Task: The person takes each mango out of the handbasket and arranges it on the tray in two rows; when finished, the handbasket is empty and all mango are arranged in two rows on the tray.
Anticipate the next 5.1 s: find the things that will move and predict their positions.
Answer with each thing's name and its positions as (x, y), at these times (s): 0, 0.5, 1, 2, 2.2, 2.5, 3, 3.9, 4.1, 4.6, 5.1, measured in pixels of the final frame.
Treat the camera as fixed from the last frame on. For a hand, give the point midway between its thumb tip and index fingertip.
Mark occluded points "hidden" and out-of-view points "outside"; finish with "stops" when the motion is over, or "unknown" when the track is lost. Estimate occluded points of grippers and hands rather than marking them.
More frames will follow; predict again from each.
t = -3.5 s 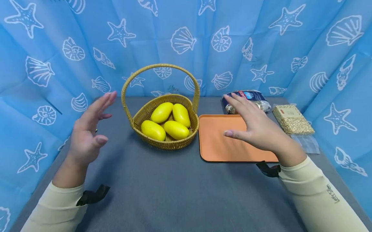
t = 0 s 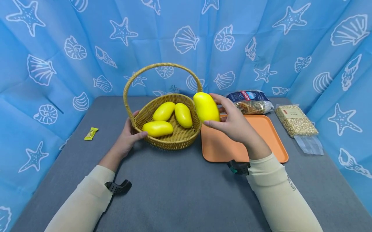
yellow mango: (206, 108) (222, 104) (224, 114) (223, 122) stops
right hand: (210, 108) (226, 102) (228, 111) (227, 117) (228, 117) (228, 117) (230, 115) (224, 97) (220, 98) (194, 111) (170, 111)

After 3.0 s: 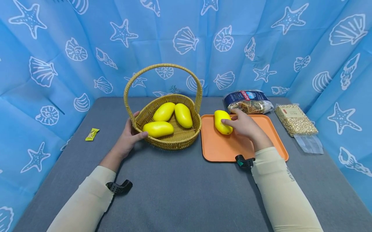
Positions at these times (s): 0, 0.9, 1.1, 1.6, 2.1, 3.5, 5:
yellow mango: (158, 130) (158, 130) (158, 130) (158, 130) (158, 130) (155, 131) (176, 118)
right hand: (230, 114) (223, 97) (219, 97) (193, 111) (171, 111) (161, 130) (183, 104)

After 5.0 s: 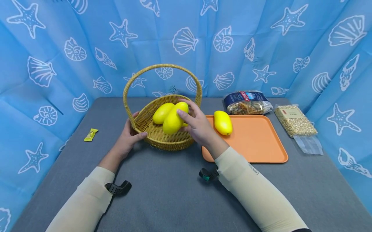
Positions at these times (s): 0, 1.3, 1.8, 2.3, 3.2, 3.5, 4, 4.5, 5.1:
yellow mango: (175, 119) (211, 144) (216, 145) (216, 148) (220, 146) (220, 146) (220, 146) (221, 138) (221, 138)
right hand: (182, 105) (210, 133) (214, 137) (219, 143) (223, 143) (224, 143) (225, 143) (226, 132) (219, 115)

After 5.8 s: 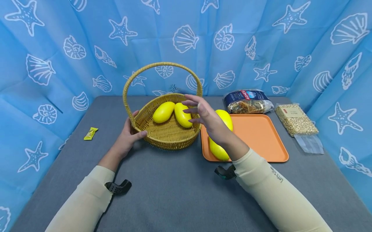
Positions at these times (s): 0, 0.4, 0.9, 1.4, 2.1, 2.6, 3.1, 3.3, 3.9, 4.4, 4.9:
yellow mango: (183, 115) (183, 115) (180, 113) (174, 115) (173, 117) (171, 112) (167, 115) (169, 117) (187, 118) (205, 118) (226, 115)
right hand: (195, 99) (183, 98) (178, 99) (175, 109) (176, 115) (175, 111) (171, 114) (173, 115) (190, 117) (208, 116) (231, 112)

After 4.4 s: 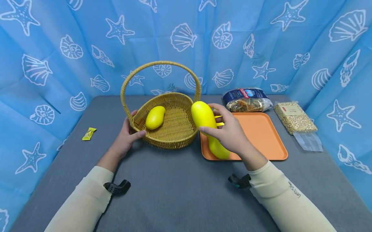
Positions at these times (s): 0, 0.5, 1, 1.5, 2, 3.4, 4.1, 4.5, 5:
yellow mango: (203, 117) (225, 114) (239, 111) (246, 112) (249, 116) (249, 120) stops
right hand: (207, 115) (229, 111) (244, 107) (249, 107) (254, 111) (253, 114) (255, 114) (258, 112) (256, 100)

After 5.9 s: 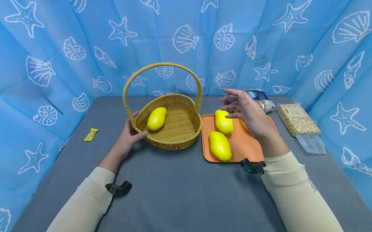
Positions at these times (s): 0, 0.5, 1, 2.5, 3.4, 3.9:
yellow mango: (157, 119) (157, 119) (157, 119) (155, 121) (154, 126) (155, 126)
right hand: (233, 92) (198, 100) (175, 109) (154, 123) (160, 126) (160, 127)

